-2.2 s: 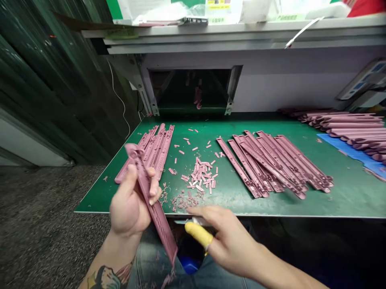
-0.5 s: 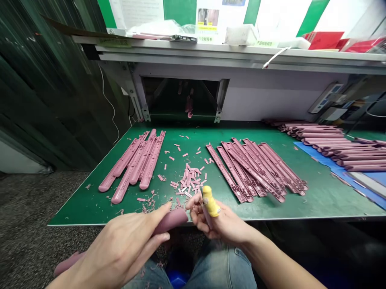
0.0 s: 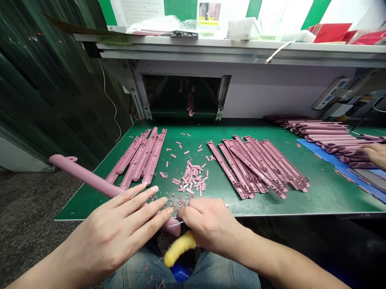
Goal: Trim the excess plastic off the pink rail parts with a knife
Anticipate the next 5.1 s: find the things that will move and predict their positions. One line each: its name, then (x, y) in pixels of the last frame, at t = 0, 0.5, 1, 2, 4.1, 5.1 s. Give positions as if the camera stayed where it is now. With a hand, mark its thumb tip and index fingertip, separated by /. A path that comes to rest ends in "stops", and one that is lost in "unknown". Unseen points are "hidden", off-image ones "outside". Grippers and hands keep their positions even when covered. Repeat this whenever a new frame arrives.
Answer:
trimming knife: (180, 222) (180, 225) (183, 212) (176, 209) (193, 113) hidden
pink plastic rail: (118, 193) (94, 229) (134, 242) (120, 240) hidden (249, 156)
left hand: (142, 224)/(169, 214) (139, 235)/(159, 216) (153, 239)/(164, 211) (155, 231)/(166, 205) unknown
right hand: (175, 232)/(188, 223) (183, 220)/(190, 226) (176, 215)/(186, 209) (175, 209)/(185, 208) (186, 113)/(189, 113) unknown

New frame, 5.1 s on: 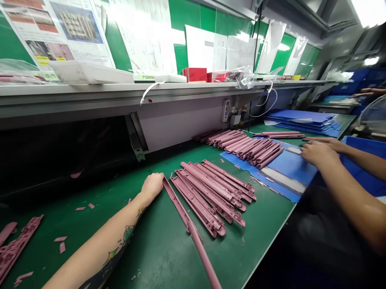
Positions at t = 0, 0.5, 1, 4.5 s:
left hand: (166, 182)/(164, 176) outside/(88, 270) unknown

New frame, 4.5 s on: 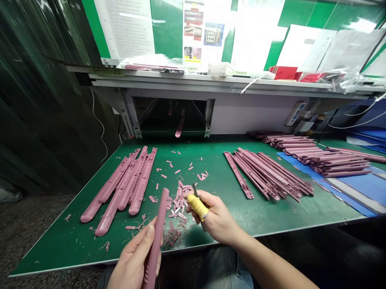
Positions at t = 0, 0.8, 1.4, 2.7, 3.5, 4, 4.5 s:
trimming knife: (196, 193) outside (177, 187) (180, 196) (159, 274) (160, 255) (199, 233)
pink plastic rail: (156, 245) (153, 235) (171, 249) (161, 245) (105, 223) (117, 226) (126, 228)
left hand: (156, 226)/(161, 221) (153, 194)/(155, 198) (170, 220)/(173, 220) (163, 224)/(167, 209) (79, 208)/(106, 197) unknown
right hand: (190, 202)/(184, 207) outside (171, 203)/(181, 192) (168, 216)/(181, 202) (163, 281)/(164, 273) (171, 255)/(172, 258) (171, 257)/(173, 254)

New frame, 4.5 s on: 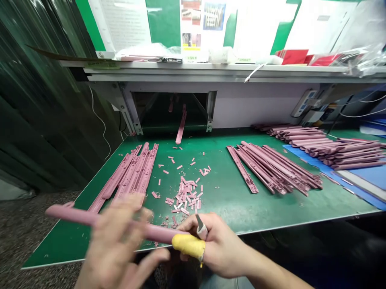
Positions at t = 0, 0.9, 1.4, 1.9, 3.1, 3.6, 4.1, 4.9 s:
trimming knife: (201, 228) (176, 239) (177, 235) (175, 230) hidden (181, 136) (205, 207) (175, 236)
pink plastic rail: (124, 225) (92, 219) (120, 267) (136, 267) (238, 186) (237, 167) stops
pink plastic rail: (182, 126) (182, 126) (182, 126) (182, 126) (182, 126) (173, 135) (180, 213) (141, 258)
left hand: (149, 238)/(134, 208) (131, 246)/(160, 230) (147, 264)/(160, 228) (156, 260)/(159, 222) (164, 190)/(158, 178) (144, 173)/(144, 171) (192, 218)/(190, 229) (142, 259)/(155, 238)
right hand: (173, 252)/(175, 248) (174, 237)/(187, 241) (178, 229)/(188, 234) (175, 228)/(188, 234) (222, 177)/(224, 176) (172, 148)/(175, 148) (179, 210)/(183, 216) (183, 243)/(169, 226)

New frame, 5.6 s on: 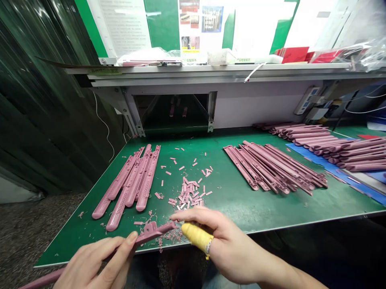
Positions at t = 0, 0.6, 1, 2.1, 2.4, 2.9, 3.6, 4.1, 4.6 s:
trimming knife: (180, 225) (178, 195) (175, 210) (186, 179) (180, 200) (187, 195) outside (182, 193) hidden
pink plastic rail: (109, 255) (164, 248) (165, 245) (170, 236) (168, 237) (167, 239) (151, 247) (168, 235) (164, 239)
left hand: (127, 249)/(135, 238) (167, 217)/(169, 224) unknown
right hand: (187, 226)/(172, 214) (171, 215)/(184, 208) (174, 220)/(186, 220) (193, 183)/(189, 176) (192, 200)/(187, 189) (182, 203)/(185, 198) outside (175, 198)/(183, 209) (173, 209)/(181, 218)

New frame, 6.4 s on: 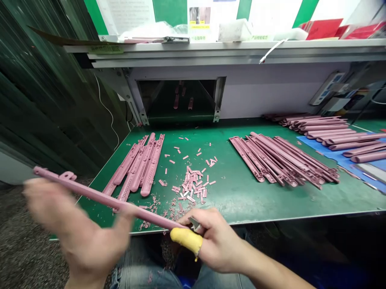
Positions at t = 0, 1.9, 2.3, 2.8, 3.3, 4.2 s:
trimming knife: (195, 224) (179, 217) (183, 226) (173, 245) (163, 265) (169, 245)
pink plastic rail: (115, 203) (141, 246) (113, 187) (146, 204) (150, 198) (155, 193)
left hand: (137, 199)/(114, 173) (155, 243)/(159, 211) (136, 228)/(165, 219) (148, 200)/(148, 190) (149, 177)/(151, 181) (164, 176)/(162, 168)
right hand: (173, 239)/(175, 237) (180, 213)/(193, 218) (179, 235)/(192, 224) (186, 218)/(182, 223) (157, 276)/(178, 257) (175, 262)/(166, 243)

